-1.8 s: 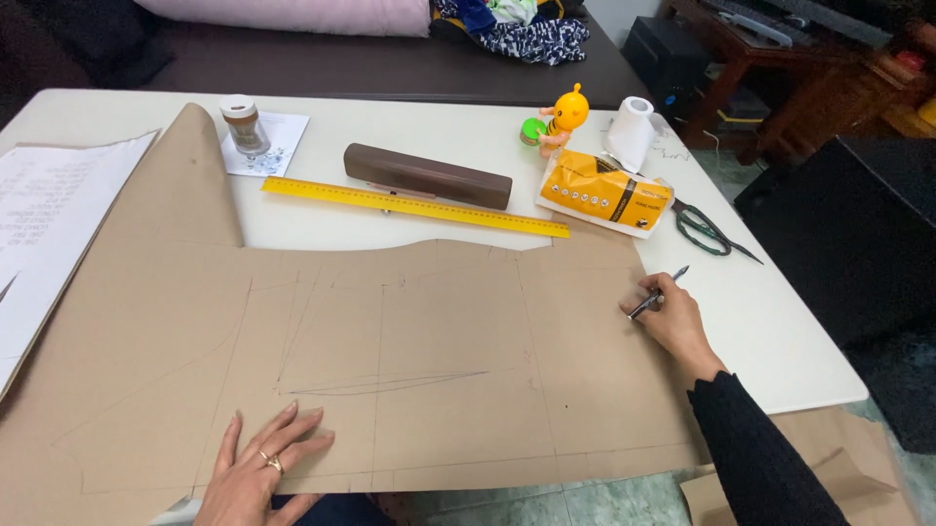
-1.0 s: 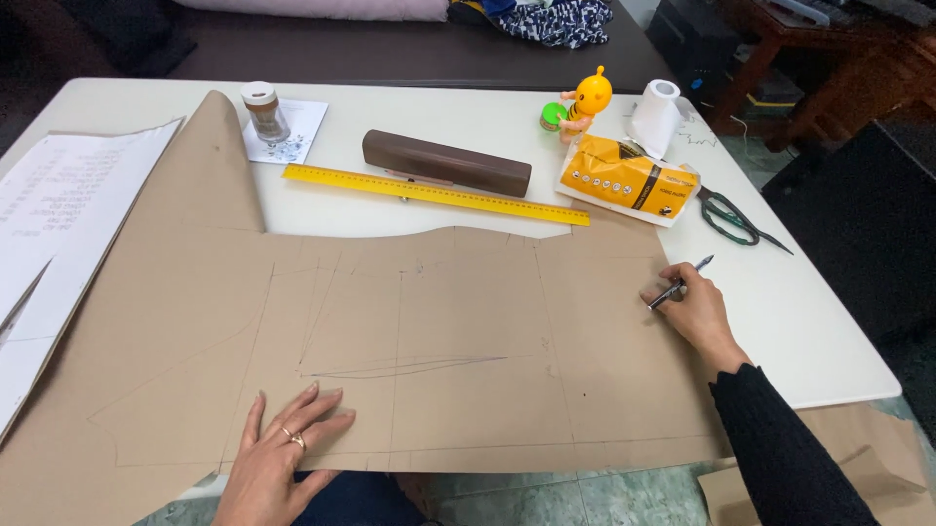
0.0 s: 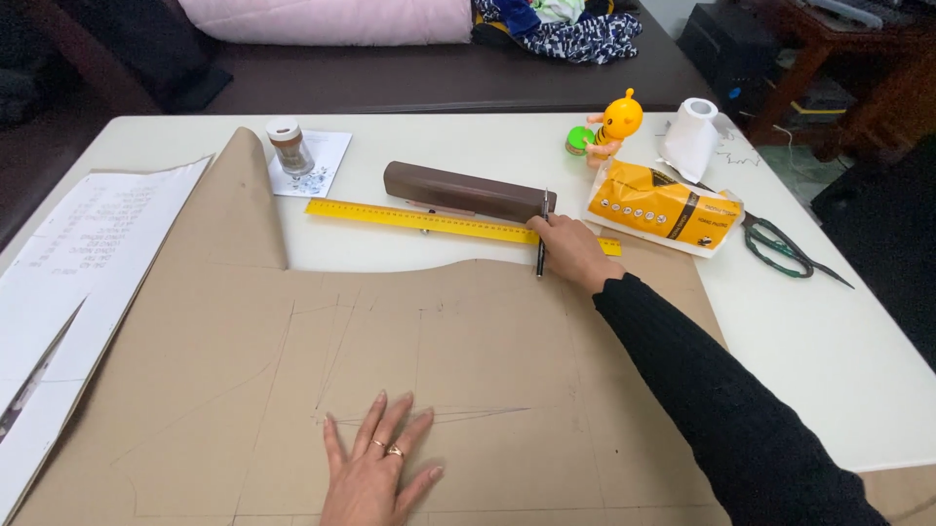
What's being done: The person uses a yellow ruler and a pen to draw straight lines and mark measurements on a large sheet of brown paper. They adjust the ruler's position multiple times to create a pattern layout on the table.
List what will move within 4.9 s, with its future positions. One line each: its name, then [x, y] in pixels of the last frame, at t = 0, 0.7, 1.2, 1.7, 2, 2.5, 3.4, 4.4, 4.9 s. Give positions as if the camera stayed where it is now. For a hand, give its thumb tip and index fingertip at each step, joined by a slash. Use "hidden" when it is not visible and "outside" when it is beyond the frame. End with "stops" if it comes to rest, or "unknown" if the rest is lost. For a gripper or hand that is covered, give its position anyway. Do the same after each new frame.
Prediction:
yellow ruler: [462, 228] [565, 315] [599, 307] [607, 301] [608, 298] [608, 291] [641, 325] [633, 358] [608, 392]
black pen: [543, 237] [675, 316] [713, 320] [718, 316] [719, 314] [723, 310] [645, 330] [659, 399] [713, 363]
left hand: [439, 468]/[429, 412] [462, 436]/[454, 387] [566, 355]/[565, 329] [576, 346]/[573, 315] [583, 348]/[578, 315] [585, 345]/[582, 311] [594, 356]/[596, 331] [568, 319]/[536, 290] [585, 338]/[576, 352]
right hand: [539, 251]/[526, 230] [647, 330]/[653, 310] [677, 325]/[688, 311] [677, 322]/[692, 310] [678, 318]/[691, 306] [677, 316]/[694, 302] [647, 363]/[621, 327] [640, 418]/[644, 372] [686, 337]/[661, 343]

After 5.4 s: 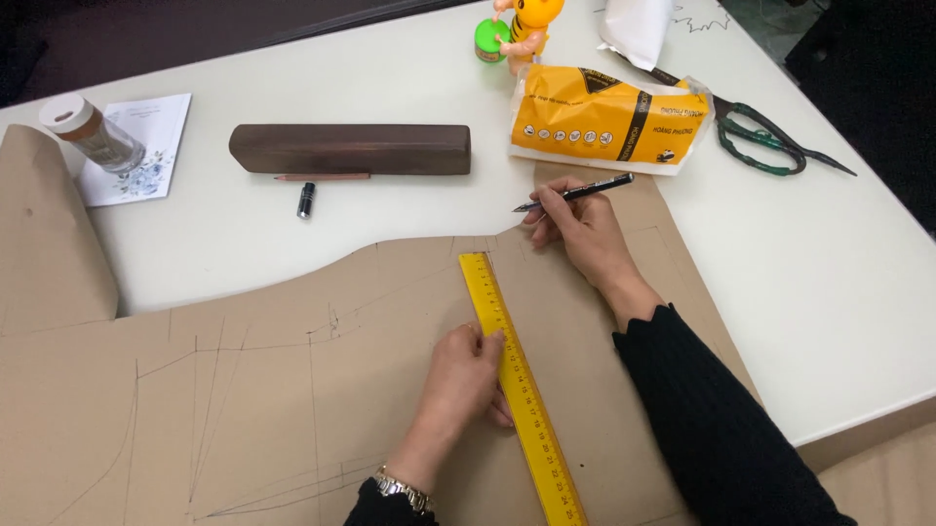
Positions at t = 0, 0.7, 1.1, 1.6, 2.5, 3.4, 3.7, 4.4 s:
yellow ruler: [524, 394] [523, 390] [542, 392] [556, 387] [559, 385] [586, 379] stops
black pen: [573, 193] [570, 192] [575, 189] [564, 199] [560, 208] [590, 195] [589, 197] [582, 201]
left hand: [511, 341]/[506, 353] [512, 339]/[509, 350] [522, 331]/[524, 347] [533, 323]/[533, 343] [533, 319]/[530, 335] [560, 320]/[561, 339] [556, 312]/[550, 331] [554, 312]/[552, 330]
right hand: [541, 189]/[531, 198] [535, 190]/[529, 201] [536, 195]/[537, 198] [528, 209]/[528, 211] [528, 227]/[523, 223] [561, 210]/[555, 210] [557, 213]/[552, 211] [554, 218]/[547, 218]

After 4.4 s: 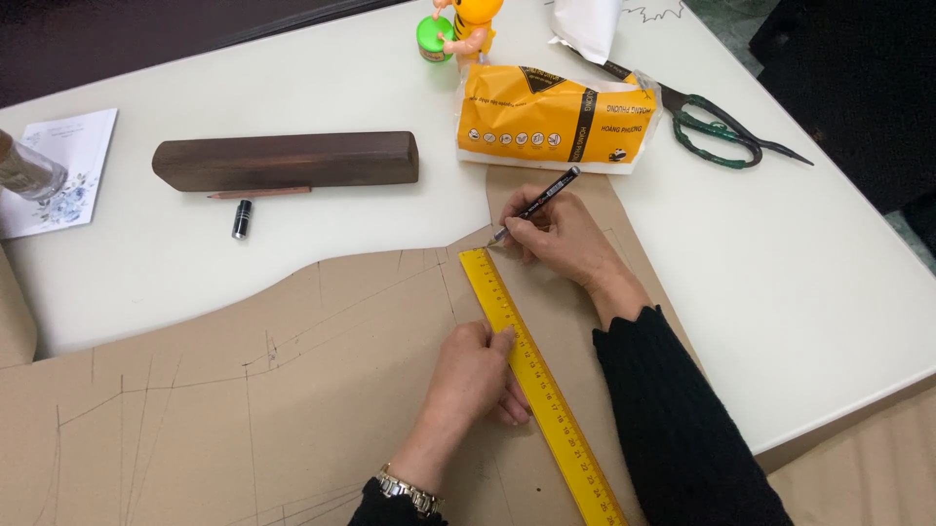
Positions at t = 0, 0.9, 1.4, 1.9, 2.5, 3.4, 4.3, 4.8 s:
yellow ruler: [544, 396] [569, 372] [563, 379] [565, 375] [565, 378] [592, 374] stops
black pen: [532, 206] [574, 195] [572, 202] [578, 203] [571, 210] [600, 193] stops
left hand: [510, 324]/[512, 342] [535, 309]/[541, 340] [533, 319]/[539, 349] [532, 315]/[540, 348] [533, 319]/[541, 352] [560, 311]/[568, 346] stops
right hand: [505, 225]/[498, 225] [539, 204]/[540, 209] [537, 214]/[537, 218] [530, 216]/[527, 220] [530, 219]/[527, 221] [571, 206]/[566, 208] stops

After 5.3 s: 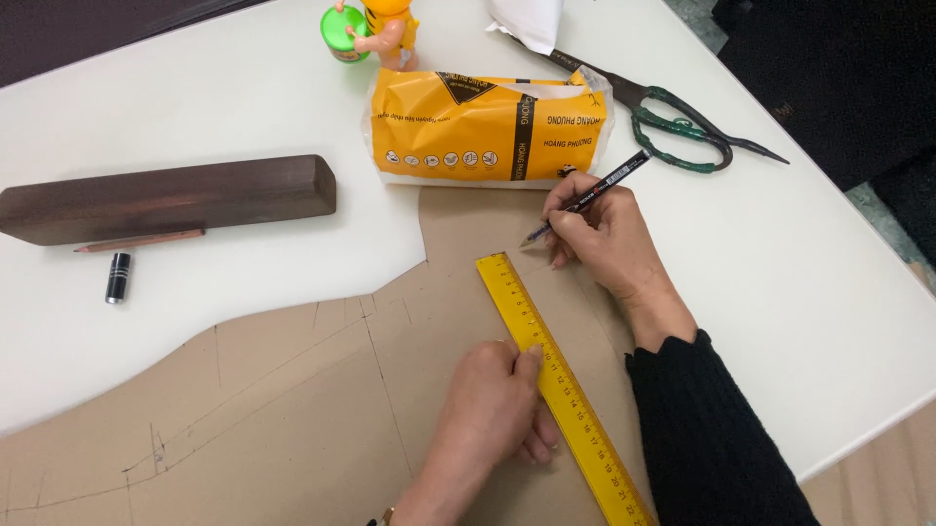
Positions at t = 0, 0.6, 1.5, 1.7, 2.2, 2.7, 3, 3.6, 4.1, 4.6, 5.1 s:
yellow ruler: [586, 430] [589, 428] [585, 425] [600, 422] [603, 416] [604, 415] [604, 414] [604, 416] [626, 417] stops
black pen: [586, 199] [584, 200] [601, 196] [610, 191] [610, 189] [602, 194] [595, 198] [600, 197] [614, 191] stops
left hand: [540, 347]/[551, 387] [542, 347]/[551, 386] [542, 349]/[552, 389] [558, 343]/[567, 382] [559, 340]/[567, 383] [559, 336]/[570, 378] [562, 334]/[571, 374] [560, 337]/[570, 380] [577, 338]/[585, 379] stops
right hand: [552, 216]/[546, 218] [548, 218]/[543, 219] [566, 211]/[558, 215] [575, 203]/[568, 208] [571, 205]/[568, 208] [566, 212]/[561, 214] [565, 213]/[560, 214] [578, 207]/[571, 206] stops

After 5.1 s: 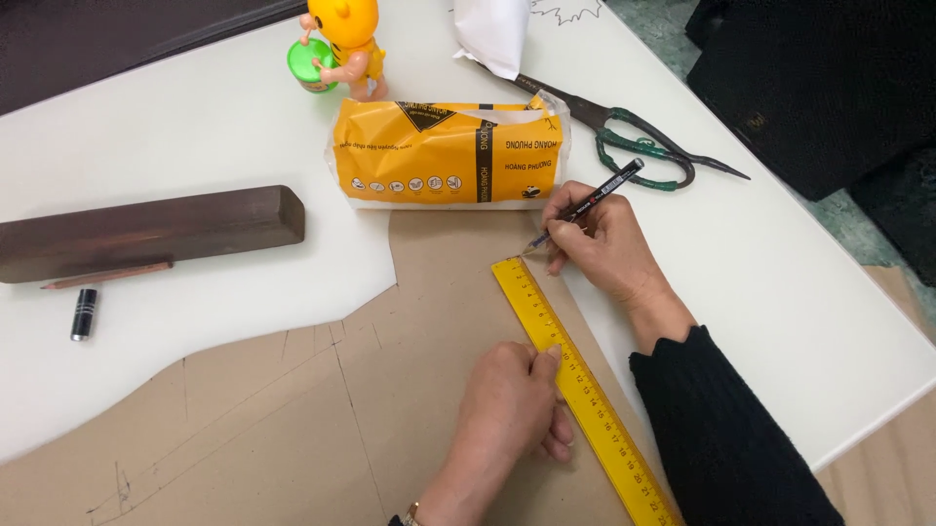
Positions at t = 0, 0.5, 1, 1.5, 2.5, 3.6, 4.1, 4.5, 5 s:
yellow ruler: [605, 427] [533, 419] outside [224, 432] [228, 355] [244, 343] stops
black pen: [582, 207] [588, 201] [585, 192] [555, 233] [576, 212] [575, 247] [569, 248] [567, 250] [557, 253]
left hand: [560, 347]/[569, 390] [471, 353]/[482, 389] outside [431, 293]/[403, 306] [290, 307]/[301, 305] [293, 315]/[315, 294] stops
right hand: [553, 227]/[546, 228] [552, 214]/[548, 221] [546, 202]/[537, 210] [502, 244]/[503, 214] [528, 196]/[535, 198] [553, 240]/[544, 250] [547, 246]/[537, 251] [547, 250]/[538, 253] [538, 254]/[526, 257]

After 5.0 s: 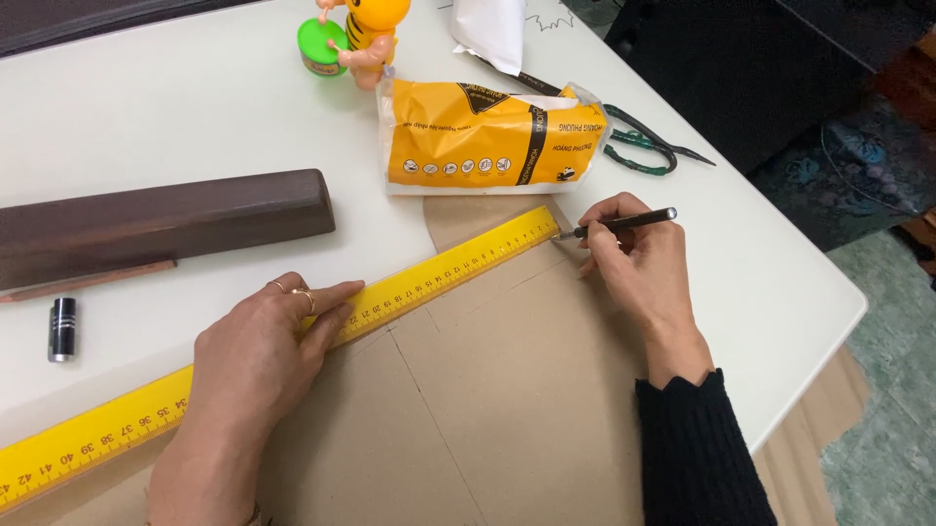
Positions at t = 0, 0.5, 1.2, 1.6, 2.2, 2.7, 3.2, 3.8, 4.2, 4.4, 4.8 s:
yellow ruler: [290, 346] [290, 349] [287, 355] [286, 356] [285, 360] [286, 357] [281, 361] stops
black pen: [614, 225] [604, 229] [578, 238] [560, 246] [539, 253] [528, 260] [514, 267] [509, 271] [496, 278] [490, 281] [484, 287]
right hand: [595, 228]/[582, 232] [586, 236]/[569, 237] [558, 243]/[541, 247] [537, 245]/[527, 253] [505, 265]/[490, 260] [493, 275]/[478, 267] [485, 281]/[470, 275] [480, 283]/[465, 276] [467, 287]/[450, 280] [461, 288]/[444, 283] [454, 296]/[434, 290]

